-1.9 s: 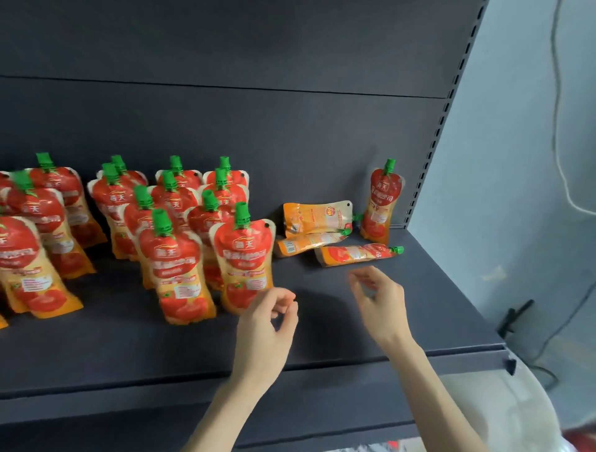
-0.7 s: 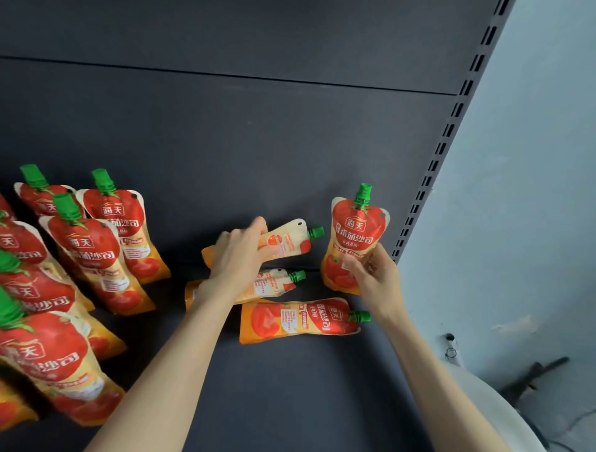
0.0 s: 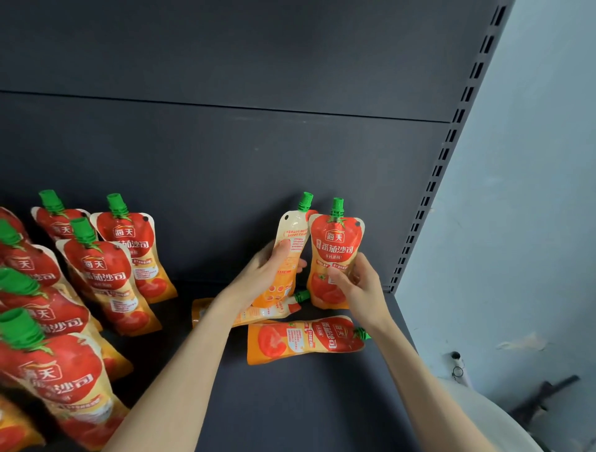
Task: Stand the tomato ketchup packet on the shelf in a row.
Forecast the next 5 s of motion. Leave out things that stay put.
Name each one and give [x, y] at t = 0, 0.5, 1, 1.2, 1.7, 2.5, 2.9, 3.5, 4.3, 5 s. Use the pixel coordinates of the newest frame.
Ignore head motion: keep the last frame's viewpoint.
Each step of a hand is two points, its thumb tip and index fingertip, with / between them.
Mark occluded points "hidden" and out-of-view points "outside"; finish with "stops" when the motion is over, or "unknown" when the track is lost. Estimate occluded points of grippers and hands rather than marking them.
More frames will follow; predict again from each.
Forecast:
red ketchup pouch with green cap: [333, 258] [338, 260] [329, 256] [333, 262] [329, 261] [328, 258] [329, 245] stops
red ketchup pouch with green cap: [285, 256] [288, 252] [254, 255] [263, 261] [269, 259] [268, 257] [266, 240] stops
red ketchup pouch with green cap: [250, 311] [250, 311] [250, 311] [250, 311] [250, 311] [250, 311] [253, 317] [271, 346] [280, 331] [262, 315]
red ketchup pouch with green cap: [305, 338] [305, 338] [305, 338] [305, 338] [305, 338] [305, 338] [305, 338] [309, 374] [342, 360] [332, 321]
left hand: [291, 238]/[300, 239] [304, 256]/[295, 241] [276, 251]/[239, 223] [274, 261]/[260, 238] [280, 259]/[271, 238] [277, 272]/[265, 244] [272, 301]/[246, 283] [294, 359]/[275, 322] [266, 322]/[280, 316] [280, 333]/[267, 305]
right hand: [330, 265]/[333, 255] [333, 267]/[338, 253] [325, 264]/[328, 251] [331, 270]/[331, 258] [321, 273]/[329, 255] [322, 278]/[330, 261] [333, 307]/[353, 290] [317, 381]/[337, 330] [350, 322]/[385, 267] [311, 341]/[325, 305]

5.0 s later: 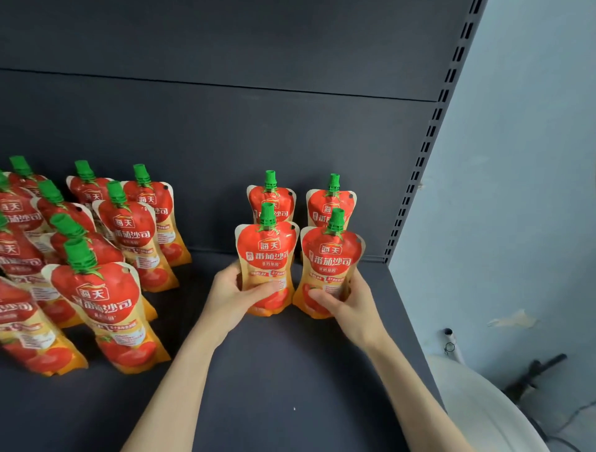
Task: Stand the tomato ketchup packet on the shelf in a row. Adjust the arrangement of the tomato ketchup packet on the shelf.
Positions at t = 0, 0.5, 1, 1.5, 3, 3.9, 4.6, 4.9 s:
red ketchup pouch with green cap: [267, 267] [265, 257] [261, 254] [258, 253] [72, 343] hidden hidden hidden
red ketchup pouch with green cap: [328, 270] [329, 262] [327, 259] [325, 258] [124, 375] hidden hidden hidden
left hand: [282, 282]/[271, 260] [275, 278]/[266, 254] [270, 274]/[260, 252] [269, 277]/[257, 251] outside outside outside outside
right hand: [310, 290]/[322, 260] [316, 286]/[328, 262] [314, 287]/[328, 260] [313, 286]/[328, 263] outside outside outside outside

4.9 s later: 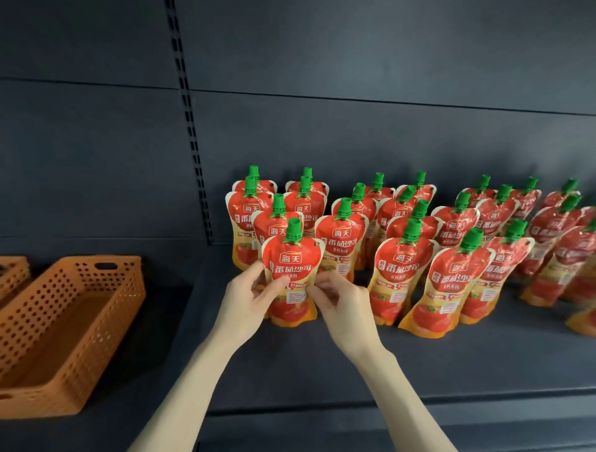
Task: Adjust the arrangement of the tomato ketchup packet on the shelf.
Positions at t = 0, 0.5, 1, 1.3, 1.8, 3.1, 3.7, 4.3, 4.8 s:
red ketchup pouch with green cap: [292, 279] [279, 280] stops
red ketchup pouch with green cap: [254, 187] [254, 187] [254, 187] [254, 187] [256, 186] [272, 184] stops
red ketchup pouch with green cap: [308, 188] [308, 188] [308, 188] [308, 188] [306, 187] [321, 187] stops
left hand: [289, 277]/[288, 259] [277, 279]/[274, 256] [249, 195]/[252, 193] [264, 159]/[256, 152] [263, 168]/[268, 175] [283, 165]/[285, 171] [279, 164]/[283, 169] [272, 167]/[279, 168] [272, 163]/[279, 164]
right hand: [310, 284]/[310, 278] [298, 281]/[298, 279] [323, 211]/[320, 208] [313, 159]/[315, 148] [303, 173]/[301, 176] [314, 173]/[311, 176] [313, 171]/[311, 171] stops

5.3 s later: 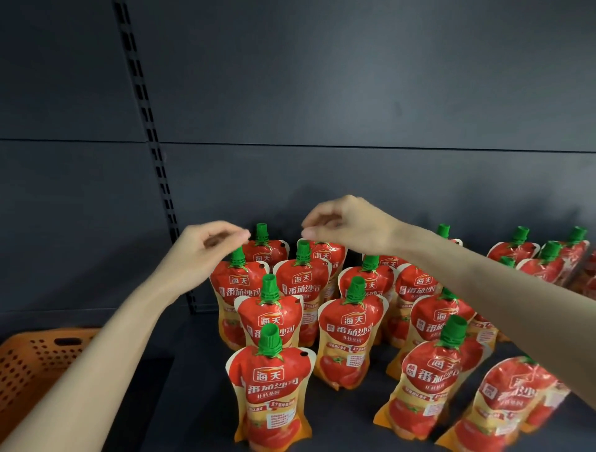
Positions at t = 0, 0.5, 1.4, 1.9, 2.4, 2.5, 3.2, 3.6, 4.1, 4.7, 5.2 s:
red ketchup pouch with green cap: [237, 289] [253, 283] [262, 280] [262, 281] [264, 280] [265, 274] stops
red ketchup pouch with green cap: [303, 286] [323, 282] [326, 284] [327, 285] [326, 284] [326, 273] stops
red ketchup pouch with green cap: [349, 339] [349, 339] [349, 339] [349, 339] [349, 339] [349, 339] [340, 337] [335, 333] [334, 335] [333, 339] [350, 349]
left hand: [246, 229]/[255, 234] [264, 243]/[272, 248] [273, 244]/[280, 250] [273, 245]/[281, 250] [273, 244]/[282, 241] [268, 238]/[275, 233] [278, 282]/[291, 285] [272, 281]/[285, 283] [269, 280]/[283, 281] [268, 282]/[283, 284] [261, 268]/[269, 257]
right hand: [303, 231]/[301, 228] [314, 249]/[310, 251] [315, 250]/[314, 255] [316, 250]/[313, 252] [316, 249]/[314, 242] [320, 245]/[319, 236] [329, 289]/[319, 287] [323, 284]/[313, 282] [321, 285]/[312, 283] [320, 287]/[310, 280] [344, 278]/[339, 265]

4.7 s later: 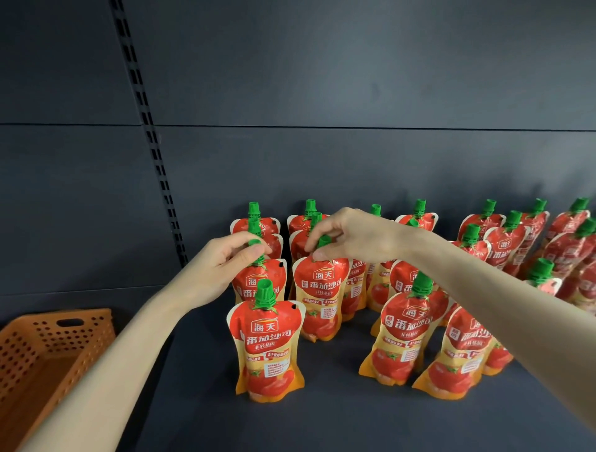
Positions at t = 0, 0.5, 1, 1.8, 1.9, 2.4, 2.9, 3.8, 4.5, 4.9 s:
red ketchup pouch with green cap: [267, 349] [267, 349] [271, 356] [255, 340] [255, 336] [256, 337] [256, 337] [259, 323] stops
red ketchup pouch with green cap: [320, 295] [323, 275] stops
red ketchup pouch with green cap: [399, 336] [399, 336] [407, 340] [332, 336] [331, 331] [329, 330] [331, 331] [335, 316] stops
red ketchup pouch with green cap: [509, 331] [509, 331] [509, 331] [509, 331] [509, 331] [509, 331] [509, 331] [509, 331] [528, 324] [508, 321]
left hand: [262, 248]/[275, 251] [255, 232]/[262, 225] [289, 327]/[280, 304] [274, 385]/[261, 350] [273, 381]/[258, 347] [272, 376]/[256, 346] [271, 374]/[252, 345] [330, 425]/[317, 402] [498, 381]/[436, 343] [490, 377]/[453, 352]
right hand: [309, 253]/[299, 249] [329, 242]/[325, 232] [414, 306]/[395, 287] [322, 382]/[331, 340] [322, 377]/[332, 335] [318, 367]/[328, 329] [319, 371]/[330, 329] [421, 421]/[415, 403] [537, 363]/[531, 339] [506, 349]/[503, 331]

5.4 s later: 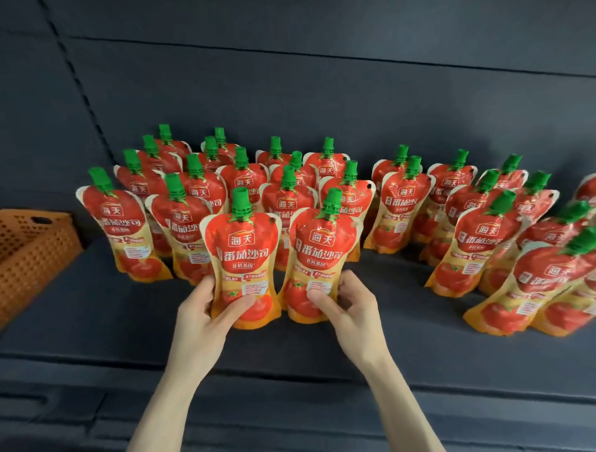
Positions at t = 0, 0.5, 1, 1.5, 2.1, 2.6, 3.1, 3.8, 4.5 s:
red ketchup pouch with green cap: [242, 267] [105, 270] [120, 268] [119, 268] [117, 266] [105, 276] [105, 276] [105, 276] hidden
red ketchup pouch with green cap: [318, 264] [179, 271] [181, 271] [182, 272] [179, 271] [173, 267] stops
red ketchup pouch with green cap: [274, 161] [274, 161] [274, 161] [274, 161] [274, 161] [274, 161] [274, 161] [279, 160] [288, 163]
red ketchup pouch with green cap: [327, 165] [327, 165] [327, 165] [327, 165] [327, 165] [327, 165] [327, 165] [329, 167] [340, 173]
left hand: [255, 300]/[246, 275] [112, 297]/[109, 277] [122, 308]/[119, 278] [119, 308]/[118, 277] [118, 308]/[113, 274] [107, 332]/[119, 321] [311, 259]/[306, 252] [287, 135]/[280, 125] [294, 144]/[296, 144]
right hand: [311, 291]/[317, 287] [180, 295]/[191, 293] [179, 308]/[193, 287] [181, 307]/[195, 287] [176, 308]/[197, 283] [234, 320]/[238, 307] [352, 236]/[346, 231] [323, 137]/[325, 124] [337, 150]/[333, 146]

